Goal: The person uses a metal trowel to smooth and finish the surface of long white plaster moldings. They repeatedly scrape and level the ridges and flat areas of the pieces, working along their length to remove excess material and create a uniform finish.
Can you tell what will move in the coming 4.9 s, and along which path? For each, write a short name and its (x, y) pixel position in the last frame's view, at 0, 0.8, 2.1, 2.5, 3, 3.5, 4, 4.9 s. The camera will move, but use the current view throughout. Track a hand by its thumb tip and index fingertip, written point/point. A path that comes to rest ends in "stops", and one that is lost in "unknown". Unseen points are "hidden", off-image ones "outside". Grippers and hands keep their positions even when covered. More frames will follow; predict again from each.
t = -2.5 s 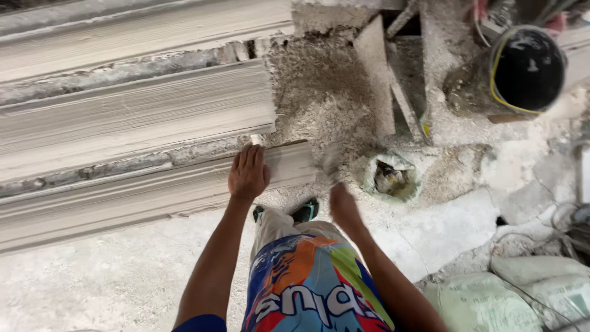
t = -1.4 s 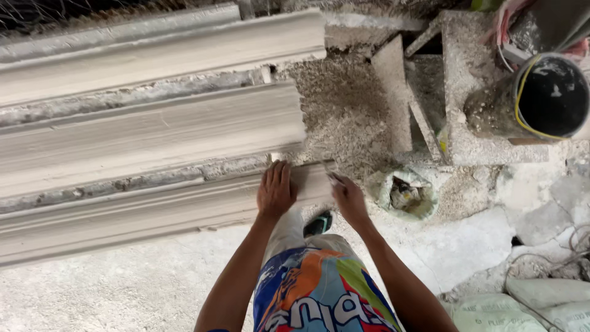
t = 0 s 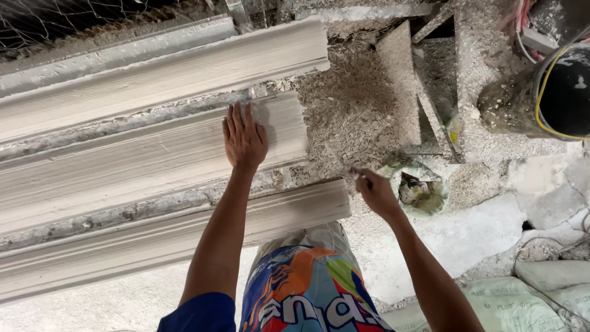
small metal trowel: (348, 167) (333, 162) (323, 135) (310, 126) (288, 110) (358, 134) (343, 93) (354, 90)
left hand: (258, 120)/(246, 100) (257, 121)/(246, 100) (258, 127)/(248, 109) (261, 128)/(251, 110) (266, 126)/(254, 106) (267, 126)/(257, 106) (260, 64)/(246, 42) (254, 70)/(244, 52)
right hand: (348, 174)/(341, 168) (352, 167)/(346, 162) (337, 137)/(333, 134) (324, 140)/(326, 136) (296, 124)/(297, 117) (367, 146)/(364, 140) (356, 107)/(354, 105) (357, 95)/(354, 93)

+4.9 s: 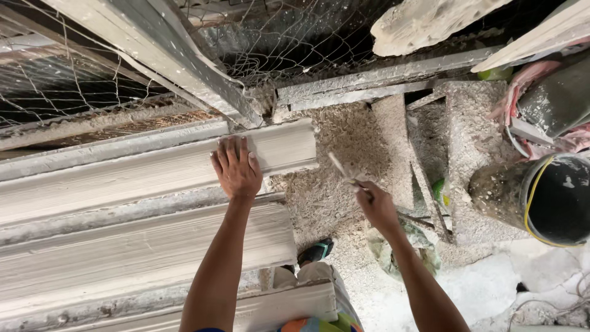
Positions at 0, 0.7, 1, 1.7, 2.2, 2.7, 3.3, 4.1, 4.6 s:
small metal trowel: (348, 175) (356, 147) (328, 163) (364, 192) (230, 290) outside outside outside outside
left hand: (250, 154)/(242, 136) (252, 151)/(243, 133) (254, 148)/(246, 129) (276, 166)/(261, 144) (244, 307)/(260, 297) outside outside outside outside
right hand: (351, 182)/(348, 177) (364, 156)/(361, 154) (339, 165)/(332, 168) (372, 217)/(363, 215) (262, 298)/(258, 293) outside outside outside outside

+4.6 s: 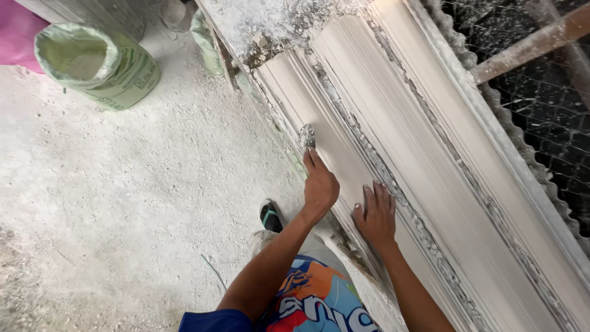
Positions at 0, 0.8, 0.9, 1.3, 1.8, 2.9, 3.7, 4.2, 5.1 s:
small metal trowel: (309, 144) (272, 95) (266, 82) (267, 79) (263, 103) (267, 84) (300, 140) (306, 142) (328, 175)
left hand: (324, 173)/(307, 149) (290, 130)/(276, 113) (281, 116)/(268, 100) (284, 115)/(269, 98) (258, 119)/(259, 102) (248, 81)/(258, 88) (281, 132)/(290, 137) (284, 134)/(295, 138) (306, 167)/(315, 171)
right hand: (358, 205)/(366, 187) (343, 192)/(347, 170) (343, 191)/(347, 170) (344, 191)/(347, 170) (352, 201)/(359, 182) (351, 253)/(371, 249) (352, 256)/(372, 249) (352, 253)/(375, 248) (352, 255)/(378, 249)

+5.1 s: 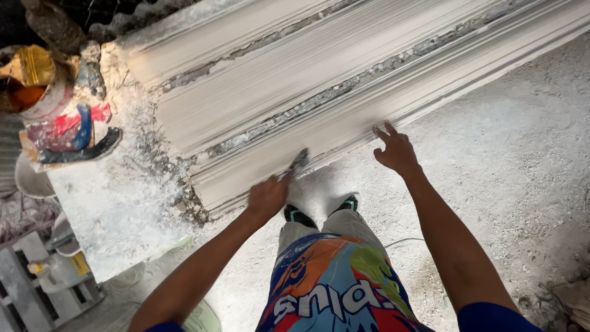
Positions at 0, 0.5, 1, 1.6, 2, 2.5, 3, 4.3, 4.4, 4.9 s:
small metal trowel: (296, 165) (318, 153) (335, 140) (356, 134) (408, 110) (460, 83) (480, 66) (517, 52) (509, 56) (528, 47)
left hand: (286, 186)/(290, 176) (309, 171)/(311, 164) (328, 159)/(331, 147) (351, 156)/(355, 144) (402, 131)/(405, 123) (452, 100)/(453, 100) (467, 85)/(464, 83) (511, 71)/(510, 68) (505, 75)/(503, 72) (525, 64)/(520, 62)
right hand: (374, 150)/(371, 124) (385, 146)/(379, 124) (415, 130)/(416, 106) (449, 109)/(457, 83) (480, 109)/(484, 93) (472, 132)/(473, 121) (511, 115)/(506, 107) (568, 44)/(578, 23) (570, 40)/(584, 16) outside

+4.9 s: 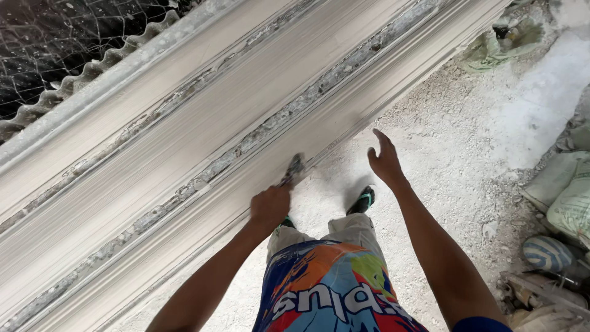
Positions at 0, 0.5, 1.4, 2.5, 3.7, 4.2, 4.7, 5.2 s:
small metal trowel: (292, 172) (284, 172) (351, 125) (370, 106) (430, 66) (438, 59) (417, 75) (416, 76)
left hand: (289, 193)/(292, 185) (278, 195)/(282, 187) (345, 148)/(349, 141) (369, 125)/(369, 121) (422, 89)/(423, 86) (433, 79)/(432, 77) (416, 94)/(416, 90) (421, 92)/(417, 90)
right hand: (369, 147)/(372, 124) (393, 106)/(398, 82) (407, 104)/(402, 79) (461, 53)/(463, 28) (465, 54)/(458, 36) (472, 56)/(463, 49) (491, 37)/(482, 33) (505, 7)/outside

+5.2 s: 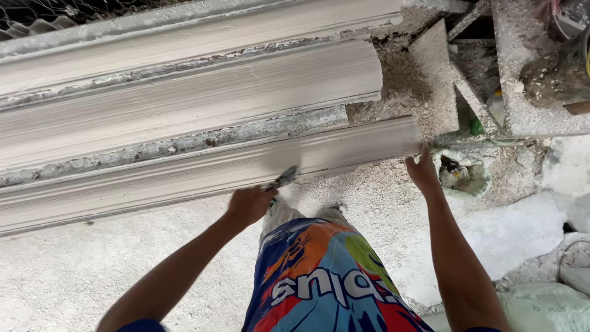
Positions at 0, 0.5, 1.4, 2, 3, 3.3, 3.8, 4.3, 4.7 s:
small metal trowel: (282, 179) (315, 174) (374, 168) (389, 162) (331, 205) (240, 229) (118, 310) (46, 319) outside
left hand: (275, 197)/(278, 192) (308, 191)/(315, 187) (362, 188)/(366, 186) (368, 182)/(375, 178) (324, 222)/(328, 203) (249, 247)/(237, 237) (128, 319)/(130, 316) (59, 323)/(60, 323) outside
right hand: (405, 157)/(425, 137) (407, 161)/(421, 138) (411, 166)/(417, 144) (415, 165)/(420, 143) (409, 194)/(405, 200) (343, 191)/(346, 193) (178, 220)/(174, 216) (61, 252)/(71, 249) outside

